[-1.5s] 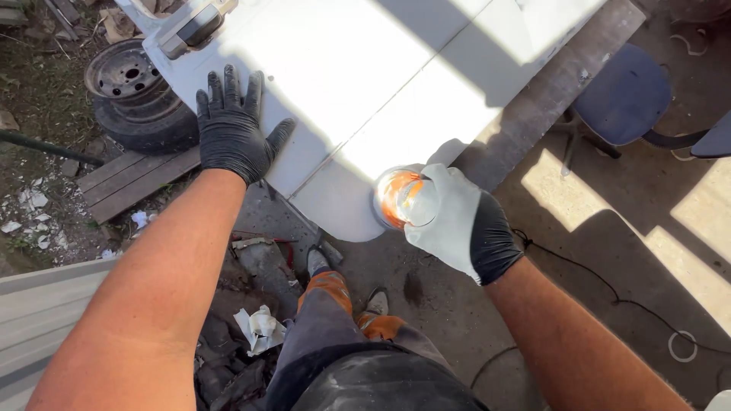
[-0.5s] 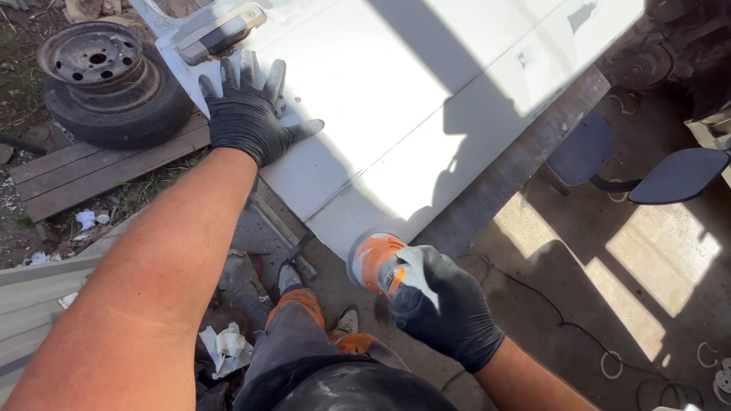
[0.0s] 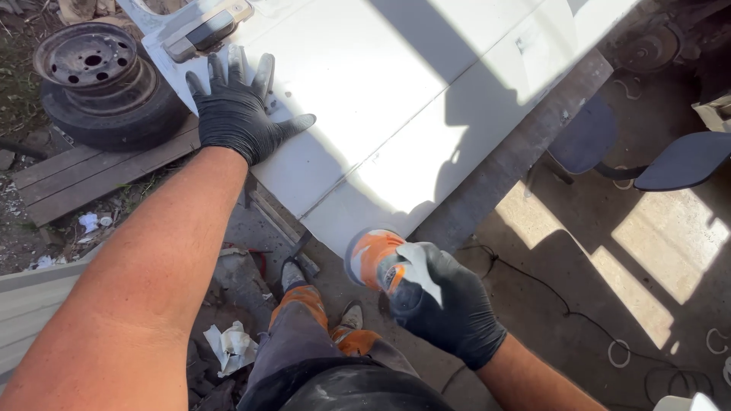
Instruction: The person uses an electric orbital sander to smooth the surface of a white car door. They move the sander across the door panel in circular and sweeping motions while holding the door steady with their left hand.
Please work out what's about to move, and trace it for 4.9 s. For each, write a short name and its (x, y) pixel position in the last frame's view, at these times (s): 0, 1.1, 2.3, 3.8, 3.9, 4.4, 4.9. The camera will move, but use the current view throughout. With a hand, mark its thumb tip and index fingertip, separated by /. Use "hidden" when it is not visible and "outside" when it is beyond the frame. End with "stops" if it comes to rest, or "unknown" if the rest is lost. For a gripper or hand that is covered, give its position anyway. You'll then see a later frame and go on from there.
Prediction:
orange and gray orbital sander: (383, 264) (368, 266) (374, 266) (354, 210) (365, 204) (342, 227) (352, 221)
right hand: (410, 280)/(406, 262) (385, 283)/(387, 262) (399, 277)/(392, 256) (342, 237)/(356, 223) (356, 227)/(367, 209) (349, 243)/(368, 205) (358, 253)/(375, 208)

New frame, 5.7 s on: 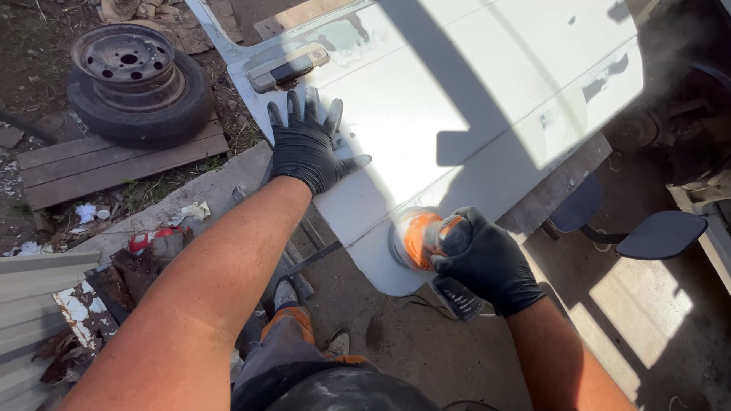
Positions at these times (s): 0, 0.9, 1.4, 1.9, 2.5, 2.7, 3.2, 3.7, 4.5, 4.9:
orange and gray orbital sander: (426, 239) (436, 229) (418, 244) (399, 270) (435, 233) (388, 265) (405, 250) (410, 245) (422, 233) (433, 229)
right hand: (433, 266)/(449, 232) (433, 247)/(457, 220) (421, 257)/(442, 234) (421, 265)/(424, 252) (418, 267)/(436, 243) (408, 282)/(409, 251) (413, 267)/(428, 240) (408, 273)/(427, 243) (398, 266)/(417, 242) (426, 255)/(447, 223)

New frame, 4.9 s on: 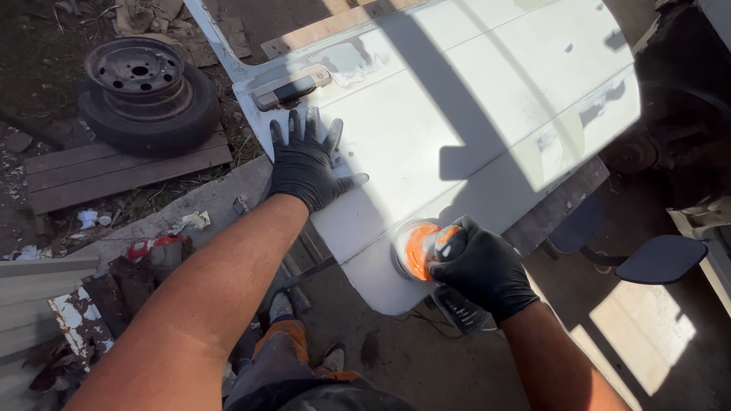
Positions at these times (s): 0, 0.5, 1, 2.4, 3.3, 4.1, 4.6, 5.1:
orange and gray orbital sander: (427, 250) (394, 274) (402, 267) (399, 272) (416, 261) (420, 264) (397, 287) (415, 285)
right hand: (420, 276)/(442, 244) (398, 290)/(414, 256) (407, 281)/(418, 254) (419, 273)/(423, 256) (424, 266)/(447, 231) (417, 283)/(444, 238) (420, 300)/(442, 264) (428, 305)/(451, 266)

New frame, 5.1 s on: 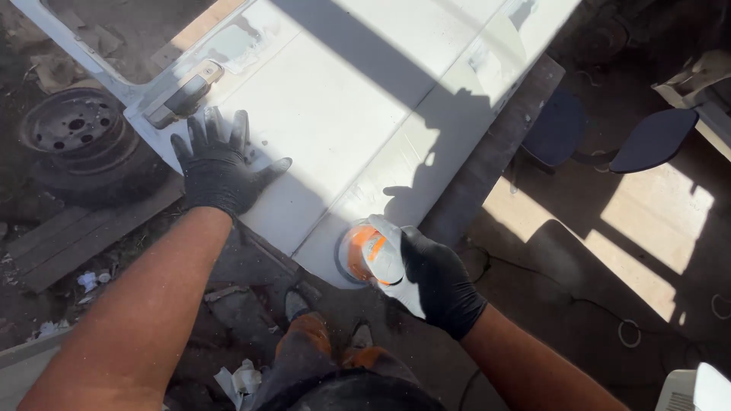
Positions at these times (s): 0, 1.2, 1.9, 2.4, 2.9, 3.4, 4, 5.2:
orange and gray orbital sander: (373, 255) (447, 219) (407, 265) (411, 256) (430, 227) (452, 198) (424, 204) (414, 181)
left hand: (287, 165)/(239, 106) (290, 166)/(239, 115) (294, 164)/(230, 116) (293, 164)/(246, 114) (292, 164)/(243, 115) (290, 166)/(241, 116) (304, 175)/(260, 113) (303, 175)/(261, 113)
right hand: (390, 270)/(405, 224) (442, 237)/(465, 183) (408, 280)/(423, 244) (439, 258)/(432, 234) (429, 249)/(455, 222) (453, 215)/(468, 175) (430, 222)/(441, 181) (418, 203)/(434, 173)

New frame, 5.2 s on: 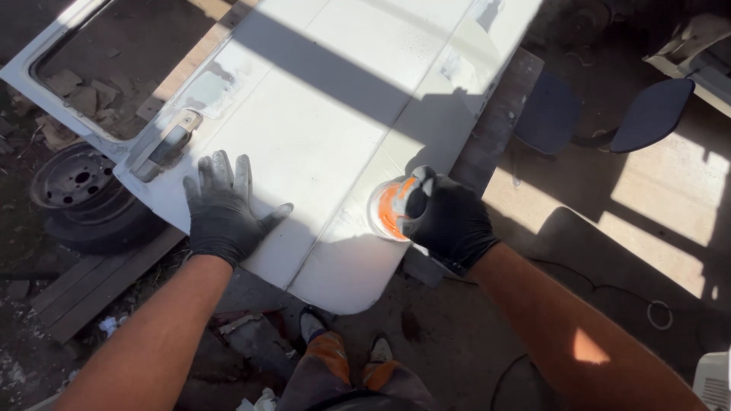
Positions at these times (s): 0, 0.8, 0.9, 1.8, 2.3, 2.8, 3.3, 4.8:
orange and gray orbital sander: (399, 205) (384, 200) (356, 251) (384, 283) (404, 256) (426, 233) (435, 224) (383, 301)
right hand: (405, 226)/(417, 194) (388, 220)/(397, 184) (364, 263)/(370, 224) (401, 297)/(406, 258) (410, 277)/(421, 237) (427, 255)/(441, 209) (434, 240)/(452, 199) (402, 312)/(400, 271)

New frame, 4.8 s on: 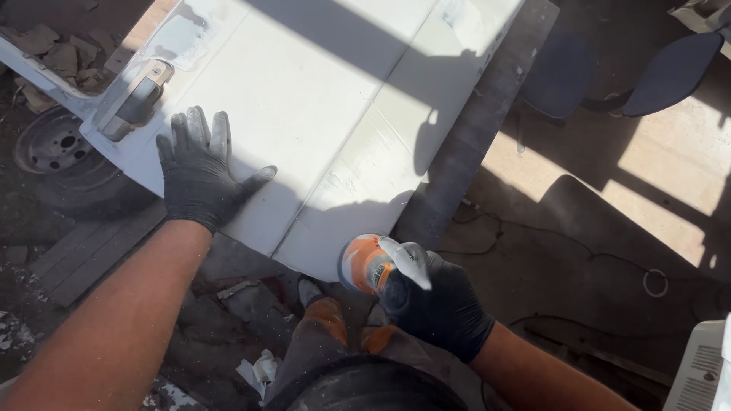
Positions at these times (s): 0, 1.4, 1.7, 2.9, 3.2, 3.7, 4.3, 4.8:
orange and gray orbital sander: (371, 266) (425, 203) (399, 246) (455, 165) (416, 227) (420, 242) (422, 225) (412, 255)
right hand: (391, 277)/(389, 235) (423, 236)/(439, 176) (418, 258)/(418, 212) (453, 198)/(480, 145) (434, 246)/(431, 202) (434, 263)/(441, 219) (428, 250)/(452, 214) (420, 286)/(434, 239)

